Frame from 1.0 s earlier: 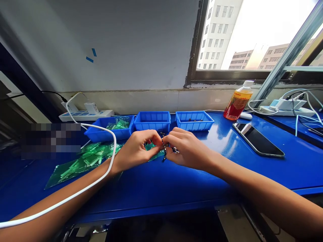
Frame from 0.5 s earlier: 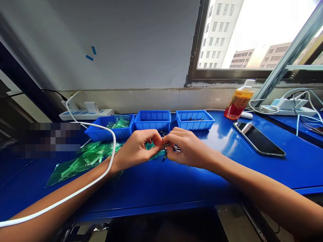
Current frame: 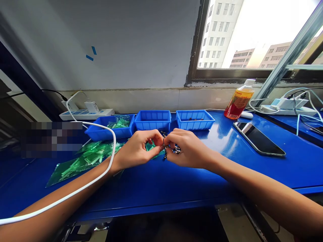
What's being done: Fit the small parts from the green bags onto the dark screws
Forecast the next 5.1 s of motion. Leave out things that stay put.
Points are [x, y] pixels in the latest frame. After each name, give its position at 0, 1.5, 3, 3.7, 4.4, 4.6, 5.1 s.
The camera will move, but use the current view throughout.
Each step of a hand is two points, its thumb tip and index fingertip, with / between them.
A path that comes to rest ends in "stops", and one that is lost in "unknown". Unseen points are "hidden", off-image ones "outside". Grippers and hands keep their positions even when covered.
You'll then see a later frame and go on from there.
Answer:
small dark screw: [164, 143] [163, 137] stops
left hand: [164, 146]/[162, 148] [163, 138]/[162, 139] [166, 137]/[164, 139] [164, 138]/[164, 138] [166, 141]/[164, 140] stops
right hand: [169, 149]/[167, 151] [168, 141]/[165, 140] [168, 139]/[166, 141] [168, 138]/[164, 137] [171, 137]/[164, 140] stops

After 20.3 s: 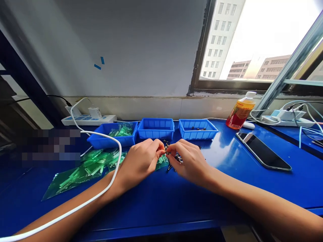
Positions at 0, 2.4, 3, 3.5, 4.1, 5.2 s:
small dark screw: hidden hidden [166, 146] [169, 152] [169, 151] [169, 155]
left hand: [159, 150]/[161, 153] [161, 168]/[159, 164] [162, 150]/[164, 152] [167, 153]/[168, 155] [169, 152]/[168, 154] [169, 156]/[168, 158]
right hand: [168, 153]/[168, 155] [177, 143]/[171, 144] [172, 149]/[163, 149] [174, 154]/[170, 155] [172, 154]/[169, 152] [171, 157]/[169, 156]

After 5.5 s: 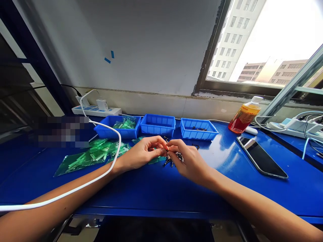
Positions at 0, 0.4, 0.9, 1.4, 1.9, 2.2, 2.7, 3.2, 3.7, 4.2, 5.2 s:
left hand: [169, 151]/[166, 152] [171, 151]/[166, 154] [164, 147]/[166, 147] [166, 150]/[167, 153] [159, 150]/[162, 156] [168, 150]/[169, 146] [168, 150]/[166, 154] [173, 149]/[170, 155] [168, 148]/[167, 154] [165, 150]/[166, 151] [164, 148]/[166, 155]
right hand: [169, 152]/[165, 149] [169, 153]/[164, 147] [172, 150]/[167, 145] [170, 150]/[166, 149] [171, 150]/[166, 152] [171, 148]/[168, 149] [171, 150]/[165, 149] [174, 150]/[168, 152] [172, 148]/[167, 148] [170, 147]/[168, 151] [170, 153]/[163, 157]

